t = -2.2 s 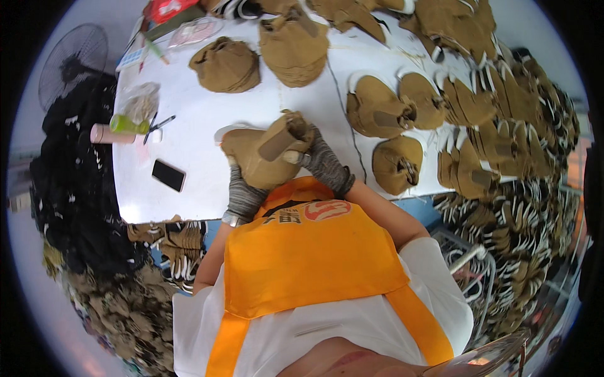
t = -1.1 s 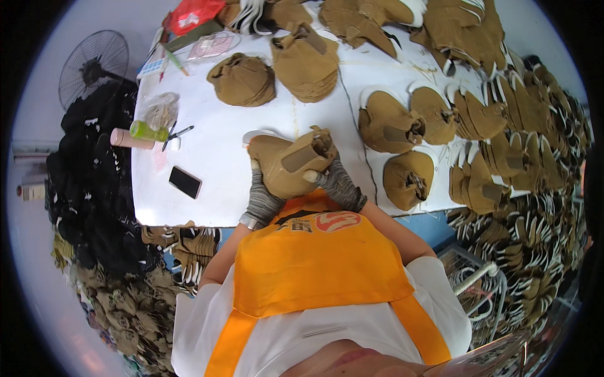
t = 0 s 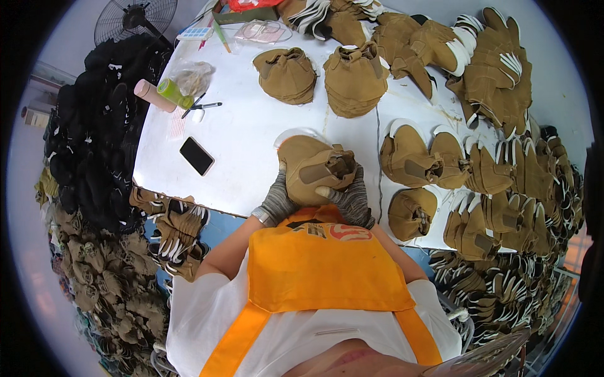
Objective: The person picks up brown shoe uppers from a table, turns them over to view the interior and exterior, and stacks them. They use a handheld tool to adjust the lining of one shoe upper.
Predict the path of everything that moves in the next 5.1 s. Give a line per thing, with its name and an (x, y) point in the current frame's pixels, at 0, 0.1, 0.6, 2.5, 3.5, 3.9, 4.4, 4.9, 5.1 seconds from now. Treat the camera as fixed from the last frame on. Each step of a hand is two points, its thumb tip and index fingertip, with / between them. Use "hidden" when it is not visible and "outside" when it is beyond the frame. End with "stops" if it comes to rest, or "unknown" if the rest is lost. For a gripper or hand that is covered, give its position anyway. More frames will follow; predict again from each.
small stack of brown shoe uppers: (314, 170) (316, 163) (327, 159) (330, 161) (330, 161) (328, 160) (321, 163) (311, 157) (311, 157)
medium stack of brown shoe uppers: (285, 74) (285, 74) (285, 74) (284, 78) (286, 82) (260, 94) (266, 90) (260, 96) (242, 100)
left hand: (281, 161)/(308, 162) (285, 161)/(305, 164) (289, 96)/(274, 72) (263, 70)/(273, 52) (274, 91)/(269, 65) (237, 109)/(239, 85) (241, 112)/(237, 89) (225, 129)/(223, 111) (211, 119)/(207, 108)
right hand: (320, 192)/(341, 158) (319, 192)/(339, 157) (338, 192)/(348, 166) (401, 225)/(430, 232) (364, 226)/(390, 217) (315, 201)/(337, 179) (292, 193)/(307, 172) (285, 113)/(291, 99) (268, 113)/(269, 101)

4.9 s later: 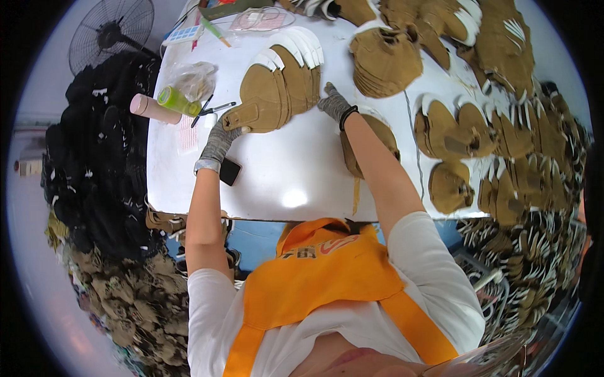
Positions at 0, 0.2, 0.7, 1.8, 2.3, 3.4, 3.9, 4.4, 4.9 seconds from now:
medium stack of brown shoe uppers: (277, 88) (258, 95) (250, 99) (274, 88) (255, 93) (256, 100) stops
tall stack of brown shoe uppers: (386, 60) (386, 60) (386, 60) (386, 60) (386, 60) (406, 64) (407, 59) (409, 57) (413, 58)
left hand: (247, 131)/(239, 111) (230, 123)/(220, 112) (193, 74)/(201, 88) (205, 80)/(220, 87) (236, 79)/(221, 69) (321, 184)/(323, 177) (314, 156)/(316, 156) (367, 79)/(368, 80) (367, 69)/(372, 71)
right hand: (311, 102)/(314, 86) (294, 106)/(290, 92) (296, 68)/(288, 71) (337, 57)/(313, 60) (291, 115)/(288, 119) (434, 49)/(455, 37) (434, 38)/(450, 28) (432, 30)/(456, 24) (439, 30)/(461, 27)

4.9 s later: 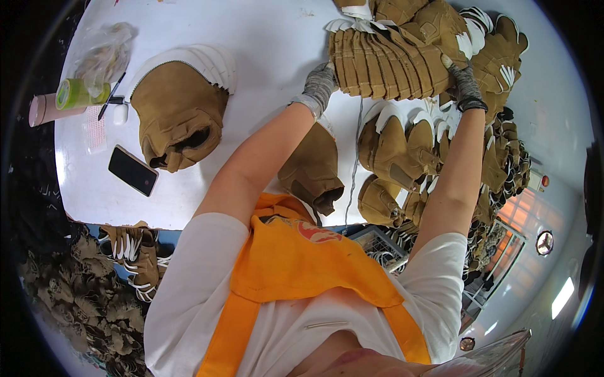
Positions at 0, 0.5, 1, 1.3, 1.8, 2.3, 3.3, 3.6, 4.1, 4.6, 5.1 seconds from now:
small stack of brown shoe uppers: (313, 168) (313, 168) (313, 168) (313, 168) (313, 168) (313, 155) (313, 152) (308, 167) stops
tall stack of brown shoe uppers: (389, 63) (382, 67) (362, 69) (364, 71) (369, 75) stops
stool with white flower-shaped cushion: hidden hidden hidden hidden hidden hidden hidden hidden hidden (227, 290) (228, 274)
left hand: (331, 62)/(335, 63) (323, 77)/(326, 79) (308, 134)/(313, 130) (242, 167)/(248, 161) (240, 173)/(245, 166) outside (314, 22)/outside (290, 274)/(295, 251) (260, 269)/(261, 255) (259, 254)/(249, 245) (260, 274)/(258, 271)
right hand: (442, 59)/(462, 61) (427, 56)/(451, 48) (385, 73)/(427, 51) (382, 87)/(430, 67) (356, 140)/(398, 125) (307, 185)/(311, 158) (313, 191)/(325, 172) (314, 230)/(333, 218) (291, 236)/(300, 214) (310, 221)/(304, 201) (310, 221)/(303, 200)

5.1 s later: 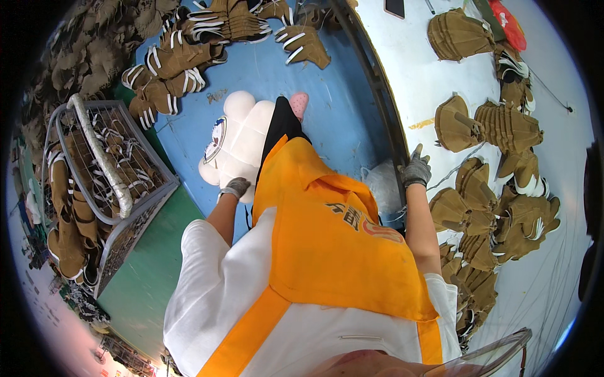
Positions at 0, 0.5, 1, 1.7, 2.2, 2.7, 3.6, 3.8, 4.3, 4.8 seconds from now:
stool with white flower-shaped cushion: (236, 141) (238, 135) (236, 133) (234, 145) (230, 154) (240, 133) (246, 137) (245, 136) (240, 136) (237, 144)
bundle of brown shoe uppers with white toes: hidden hidden hidden (383, 76) (383, 76) (383, 76) (387, 78) (370, 78) (322, 98) (323, 100)
left hand: (250, 184)/(248, 181) (263, 169)/(261, 168) (269, 156)/(263, 147) (254, 170)/(237, 164) (253, 178)/(233, 181) (229, 137)/(217, 132) (245, 98)/(234, 107) (245, 98)/(235, 107) (242, 101)/(235, 110) (238, 111)/(231, 119)
right hand: (401, 167)/(423, 144) (400, 168)/(423, 147) (400, 168)/(424, 148) (400, 173)/(420, 147) (398, 179)/(412, 158) (347, 134)/(354, 132) (388, 85)/(398, 85) (369, 88)/(376, 85) (314, 120)/(318, 116) (312, 122)/(317, 119)

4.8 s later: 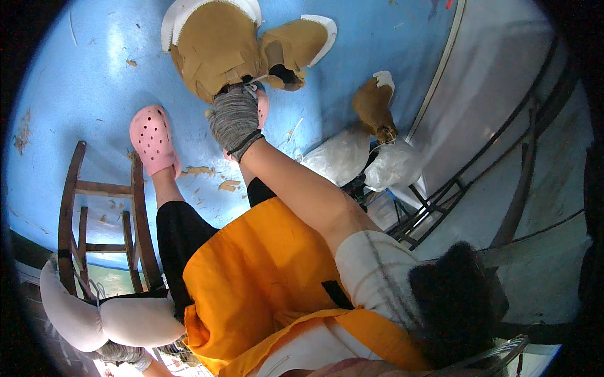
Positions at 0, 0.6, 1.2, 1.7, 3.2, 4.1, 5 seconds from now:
stool with white flower-shaped cushion: (109, 309) (111, 305) (127, 326) (116, 307) hidden hidden hidden
left hand: (57, 267)/(60, 271) (61, 277)/(59, 286) (94, 344)/(67, 332) (73, 307)/(53, 314) (371, 345)/(367, 330) (443, 327)/(442, 313) (458, 316)/(453, 303)
right hand: (209, 113)/(221, 98) (201, 115)/(220, 93) (222, 363)/(201, 338) outside (383, 328)/(379, 318) (425, 305)/(431, 301) (452, 278)/(460, 270)

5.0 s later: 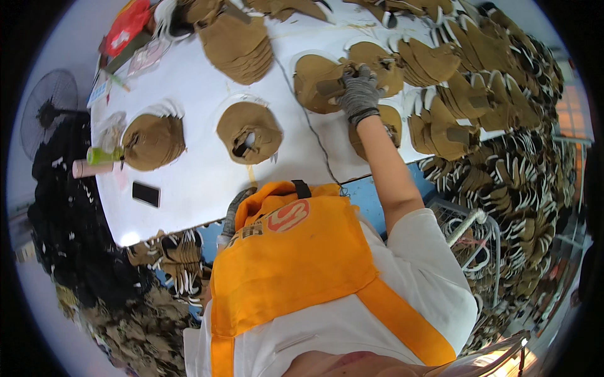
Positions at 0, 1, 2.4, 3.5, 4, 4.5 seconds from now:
brown shoe upper with elastic panel: (321, 84) (370, 67) (325, 71) (345, 73) (416, 58) (368, 68)
few nested brown shoe uppers: hidden (321, 85) hidden (271, 49) (280, 46) (271, 49)
left hand: (250, 198)/(255, 192) (254, 186)/(261, 177) (273, 160)/(281, 154) (295, 101)/(299, 80) (263, 93)/(271, 66) (263, 86)/(289, 64)
right hand: (336, 102)/(350, 67) (379, 81)/(398, 69) (334, 85)/(354, 72) (385, 108)/(395, 81) (474, 117)/(452, 88) (361, 129)/(378, 96)

